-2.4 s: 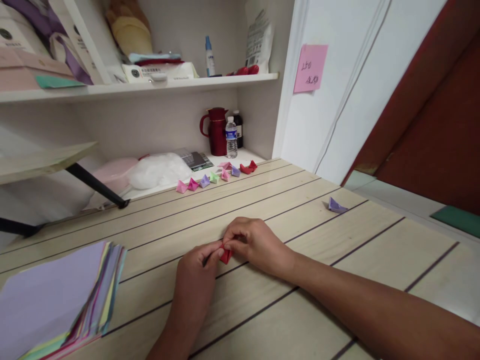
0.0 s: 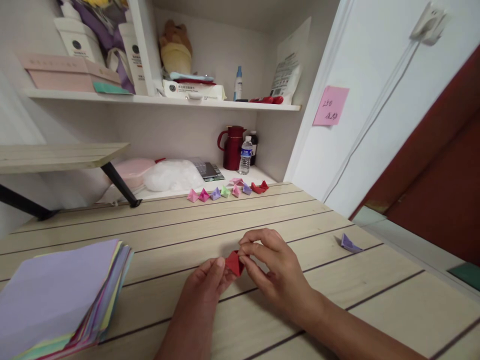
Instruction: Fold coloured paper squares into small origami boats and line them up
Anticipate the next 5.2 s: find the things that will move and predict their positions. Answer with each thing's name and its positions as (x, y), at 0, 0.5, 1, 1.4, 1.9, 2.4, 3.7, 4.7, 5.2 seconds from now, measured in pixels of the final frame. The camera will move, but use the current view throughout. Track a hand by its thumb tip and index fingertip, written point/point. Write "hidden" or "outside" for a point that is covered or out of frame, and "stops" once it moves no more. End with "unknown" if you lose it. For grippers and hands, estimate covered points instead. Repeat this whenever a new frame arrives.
red origami paper boat: (234, 264) (245, 246) (232, 265) (234, 272) (240, 260) (231, 271) (239, 271) (238, 277) (235, 283)
left hand: (232, 260)/(234, 266) (226, 256)/(234, 260) (229, 260)/(234, 269) (230, 260)/(236, 272) (225, 260)/(217, 252) (229, 272)/(236, 262) (236, 277)/(246, 280) (230, 273)/(235, 267) (230, 271)/(232, 280)
right hand: (248, 256)/(240, 261) (247, 239)/(248, 244) (245, 259)/(238, 263) (243, 262)/(238, 269) (249, 253)/(245, 258) (241, 264)/(236, 271) (244, 263)/(243, 268) (240, 267)/(240, 274) (236, 272)/(236, 277)

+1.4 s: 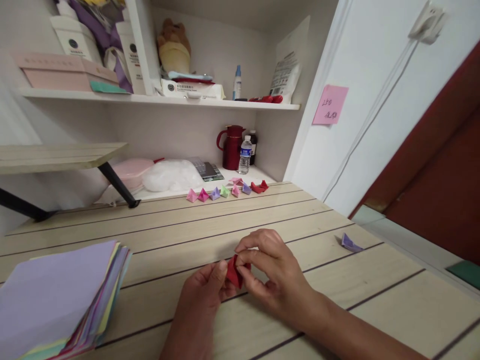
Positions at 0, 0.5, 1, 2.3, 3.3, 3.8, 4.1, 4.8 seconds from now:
red origami paper boat: (234, 272) (240, 260) (231, 271) (239, 271) (238, 277) (234, 284) (232, 281) (235, 277)
left hand: (230, 260)/(236, 272) (224, 260)/(216, 252) (228, 273)/(235, 262) (236, 277)/(246, 280) (229, 273)/(235, 267) (229, 272)/(231, 280) (226, 266)/(227, 271) (223, 271)/(223, 271)
right hand: (243, 263)/(238, 270) (248, 253)/(244, 258) (240, 264)/(236, 271) (244, 263)/(242, 268) (240, 267)/(239, 274) (236, 272)/(236, 277) (238, 272)/(236, 277) (240, 268)/(238, 277)

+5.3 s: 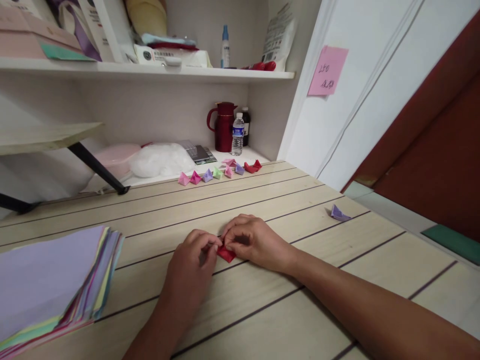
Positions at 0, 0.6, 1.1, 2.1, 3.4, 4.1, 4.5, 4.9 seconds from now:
left hand: (213, 245)/(222, 247) (214, 255)/(221, 258) (213, 256)/(220, 260) (212, 253)/(219, 262) (213, 252)/(220, 257) stops
right hand: (230, 245)/(228, 252) (228, 252)/(224, 255) (231, 256)/(220, 243) (235, 250)/(231, 253) (230, 255)/(223, 240) (233, 243)/(229, 250) (232, 248)/(226, 251) (229, 249)/(216, 241)

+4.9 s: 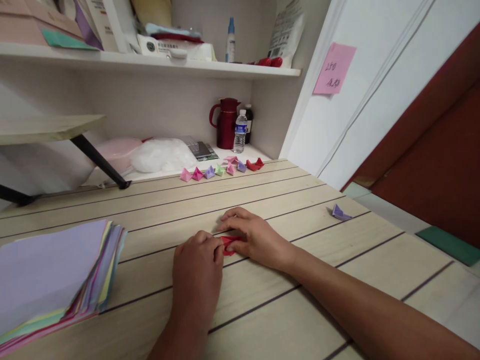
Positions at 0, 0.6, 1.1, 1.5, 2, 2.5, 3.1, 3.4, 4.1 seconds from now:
red origami paper boat: (229, 245) (228, 247) (228, 246) (228, 246) (224, 244) (223, 245) (222, 258) (218, 253) (233, 246)
left hand: (216, 248)/(224, 253) (216, 246)/(224, 253) (215, 246)/(224, 253) (215, 247)/(225, 254) (206, 231)/(210, 229) (218, 238)/(225, 237) (211, 250)/(220, 260) (208, 237)/(218, 246) (221, 253)/(228, 249)
right hand: (231, 245)/(220, 237) (228, 247)/(226, 247) (233, 242)/(231, 248) (232, 242)/(226, 240) (226, 242)/(226, 248) (231, 237)/(225, 249) (218, 250)/(221, 256) (220, 249)/(222, 257) (229, 240)/(237, 246)

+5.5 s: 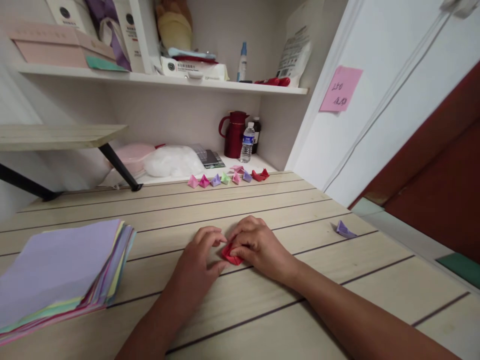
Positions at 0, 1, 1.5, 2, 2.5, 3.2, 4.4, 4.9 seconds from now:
red origami paper boat: (231, 255) (232, 252) (229, 253) (228, 253) (229, 252) (227, 251) (224, 235) (223, 234)
left hand: (221, 262)/(228, 248) (223, 265)/(229, 260) (222, 263)/(228, 252) (222, 262)/(226, 255) (227, 261)/(230, 258) (225, 254)/(228, 254) (226, 238)/(227, 238) (224, 236)/(227, 242)
right hand: (229, 251)/(230, 257) (241, 257)/(234, 244) (238, 262)/(230, 244) (236, 247)/(236, 250) (237, 264)/(230, 249) (231, 253)/(224, 240) (229, 249)/(227, 237) (230, 245)/(233, 243)

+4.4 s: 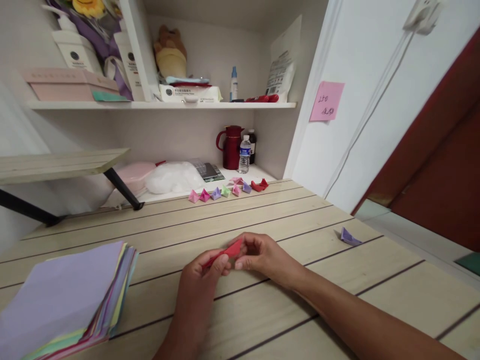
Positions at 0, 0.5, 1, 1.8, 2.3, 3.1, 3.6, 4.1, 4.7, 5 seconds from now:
left hand: (229, 255)/(230, 254) (227, 253)/(231, 259) (233, 257)/(236, 261) (238, 255)/(237, 250) (228, 256)/(232, 264) (221, 246)/(244, 265) (198, 240)/(213, 236) (208, 246)/(221, 239) (217, 247)/(221, 243) (218, 260)/(216, 251)
right hand: (232, 267)/(230, 254) (233, 262)/(236, 259) (233, 259)/(237, 262) (230, 250)/(238, 258) (232, 256)/(238, 266) (241, 240)/(245, 264) (234, 248)/(223, 251) (230, 260)/(219, 249) (233, 256)/(226, 241) (237, 249)/(233, 239)

